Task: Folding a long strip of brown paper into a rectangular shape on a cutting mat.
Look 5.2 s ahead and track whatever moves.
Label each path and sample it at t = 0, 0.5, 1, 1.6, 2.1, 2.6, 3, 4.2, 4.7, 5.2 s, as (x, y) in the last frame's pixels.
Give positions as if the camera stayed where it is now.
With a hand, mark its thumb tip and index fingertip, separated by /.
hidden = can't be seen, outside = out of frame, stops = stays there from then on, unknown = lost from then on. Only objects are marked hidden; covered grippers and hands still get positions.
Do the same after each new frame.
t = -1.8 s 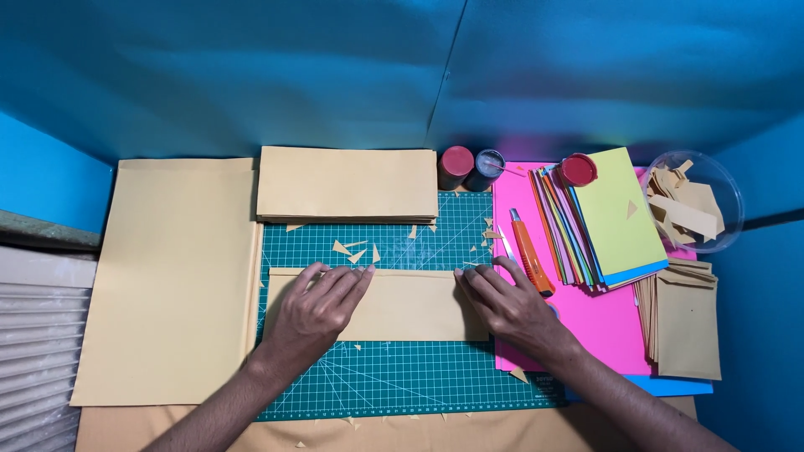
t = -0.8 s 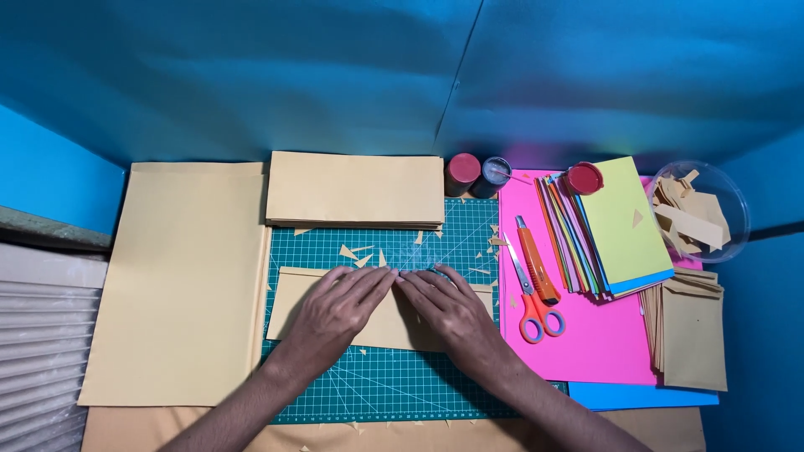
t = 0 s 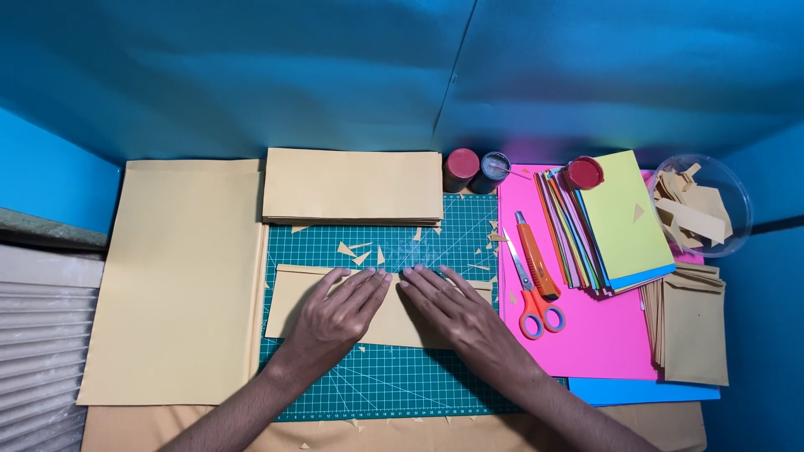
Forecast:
long folded brown paper strip: (381, 309) (380, 310) (381, 312) (381, 309) (377, 305) (377, 251) (399, 230) (378, 245) (403, 255) (416, 287)
left hand: (361, 299)/(386, 277) (346, 301)/(379, 278) (334, 301)/(326, 260) (330, 305)/(286, 263) (312, 302)/(316, 284) (378, 305)/(340, 268) (398, 267)/(366, 227) (399, 283)/(368, 223) (419, 303)/(395, 243) (430, 320)/(417, 259)
right hand: (439, 316)/(402, 283) (472, 322)/(441, 288) (503, 328)/(457, 288) (509, 328)/(464, 284) (408, 294)/(390, 261) (436, 254)/(426, 236) (443, 251)/(444, 231) (420, 289)/(410, 272) (440, 269)/(432, 257) (433, 302)/(441, 224)

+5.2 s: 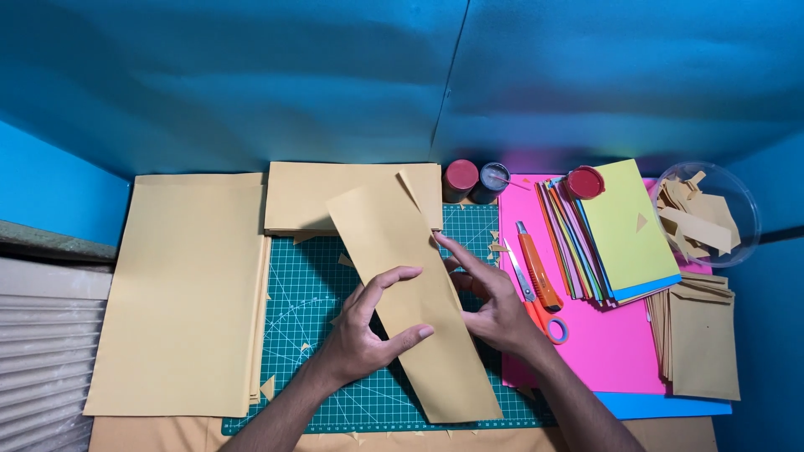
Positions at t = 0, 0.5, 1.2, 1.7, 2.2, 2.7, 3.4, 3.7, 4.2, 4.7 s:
long folded brown paper strip: (413, 299) (417, 311) (417, 326) (416, 330) (401, 306) (394, 291) (379, 324) (377, 321) (378, 314) (377, 311)
left hand: (427, 332)/(415, 271) (429, 336)/(415, 273) (430, 353)/(429, 299) (429, 346)/(427, 295) (412, 310)/(397, 265) (391, 294)/(361, 251) (357, 294)/(365, 295) (344, 289)/(353, 289) (330, 283)/(347, 278) (372, 326)/(373, 281)
right hand: (430, 315)/(438, 236) (438, 298)/(447, 263) (441, 299)/(435, 252) (450, 283)/(457, 246) (451, 280)/(440, 261) (433, 288)/(429, 270) (413, 297)/(405, 293) (418, 286)/(414, 286) (433, 279)/(428, 278) (423, 331)/(405, 278)

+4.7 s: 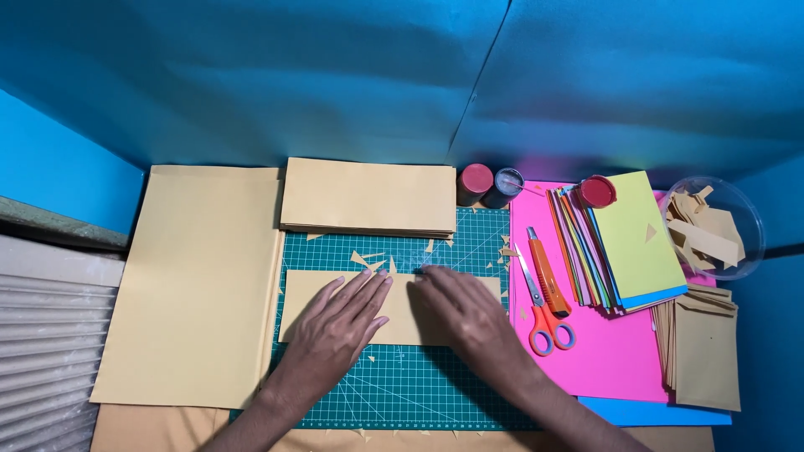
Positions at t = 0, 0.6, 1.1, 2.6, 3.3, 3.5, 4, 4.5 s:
left hand: (384, 324)/(389, 279) (368, 333)/(364, 274) (344, 338)/(324, 266) (338, 337)/(326, 274) (339, 337)/(326, 274) (338, 335)/(325, 274) (336, 339)/(324, 275) (334, 342)/(323, 274)
right hand: (433, 331)/(420, 278) (421, 336)/(424, 281) (472, 350)/(475, 285) (480, 337)/(476, 272) (382, 332)/(382, 275) (423, 340)/(425, 280) (484, 349)/(484, 287) (493, 348)/(486, 283)

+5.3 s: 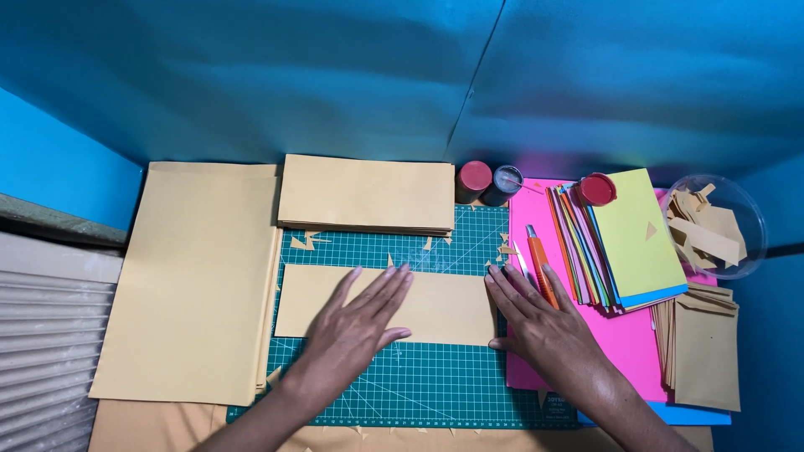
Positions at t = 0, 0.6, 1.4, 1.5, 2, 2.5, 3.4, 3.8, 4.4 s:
long folded brown paper strip: (388, 305) (387, 305) (387, 304) (388, 305) (389, 303) (392, 304) (426, 283) (431, 306) (417, 341)
left hand: (410, 337)/(412, 276) (314, 340)/(307, 265) (290, 339)/(292, 267) (286, 338)/(293, 268) (285, 339)/(282, 265) (299, 319)/(289, 247) (404, 276)/(397, 257) (406, 287)/(401, 270) (388, 277)/(389, 269)
right hand: (493, 346)/(484, 279) (494, 350)/(486, 281) (495, 349)/(486, 278) (495, 348)/(486, 279) (487, 328)/(486, 261) (410, 331)/(419, 268) (446, 268)/(447, 242) (458, 266)/(457, 254) (450, 267)/(453, 244)

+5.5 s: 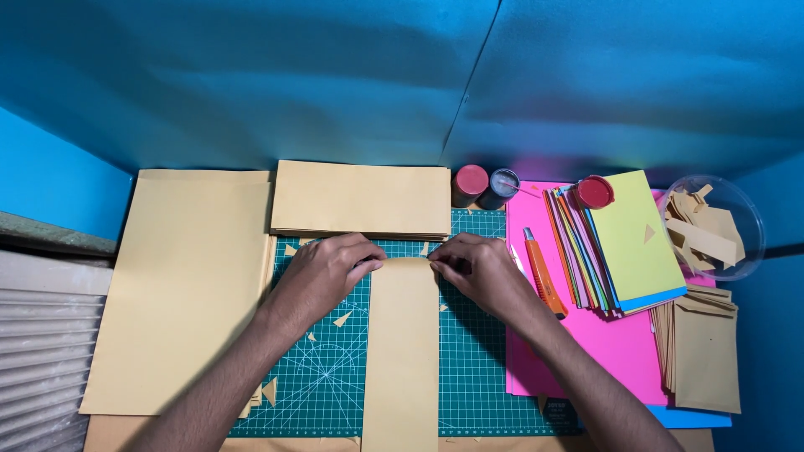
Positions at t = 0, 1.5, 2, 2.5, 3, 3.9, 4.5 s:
left hand: (377, 265)/(381, 256) (372, 273)/(379, 265) (376, 279)/(378, 271) (372, 282)/(376, 273) (431, 299)/(430, 263) (426, 306)/(425, 261) (410, 312)/(419, 263)
right hand: (437, 267)/(431, 258) (445, 275)/(432, 272) (440, 278)/(431, 274) (438, 281)/(432, 277) (438, 286)/(432, 278) (436, 305)/(423, 269) (439, 304)/(422, 267)

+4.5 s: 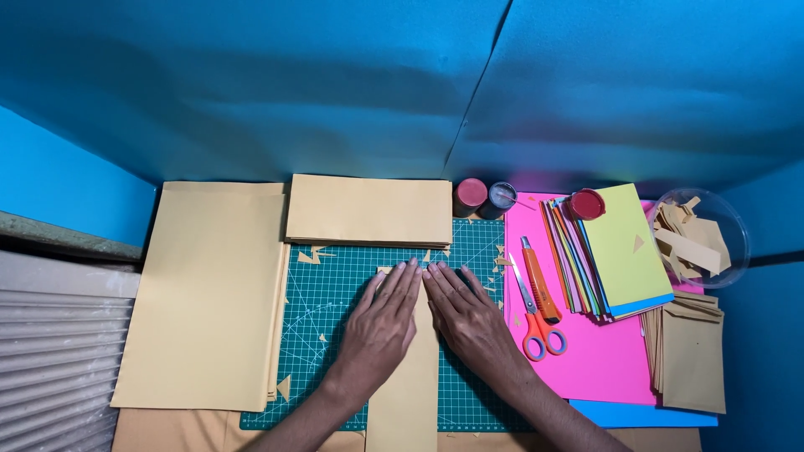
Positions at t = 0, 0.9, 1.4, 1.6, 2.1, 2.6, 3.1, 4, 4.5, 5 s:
left hand: (412, 315)/(421, 271) (397, 295)/(387, 260) (395, 283)/(400, 269) (399, 281)/(403, 269) (398, 270)/(409, 273) (409, 281)/(413, 278) (392, 280)/(397, 273) (409, 286)/(409, 281) (401, 286)/(401, 279) (403, 282)/(403, 270)
right hand: (440, 309)/(424, 275) (433, 308)/(433, 276) (420, 293)/(427, 257) (434, 275)/(432, 264) (439, 272)/(433, 268) (435, 276)/(430, 275) (442, 278)/(438, 277) (434, 285)/(431, 285) (440, 280)/(433, 276) (440, 279)/(432, 278)

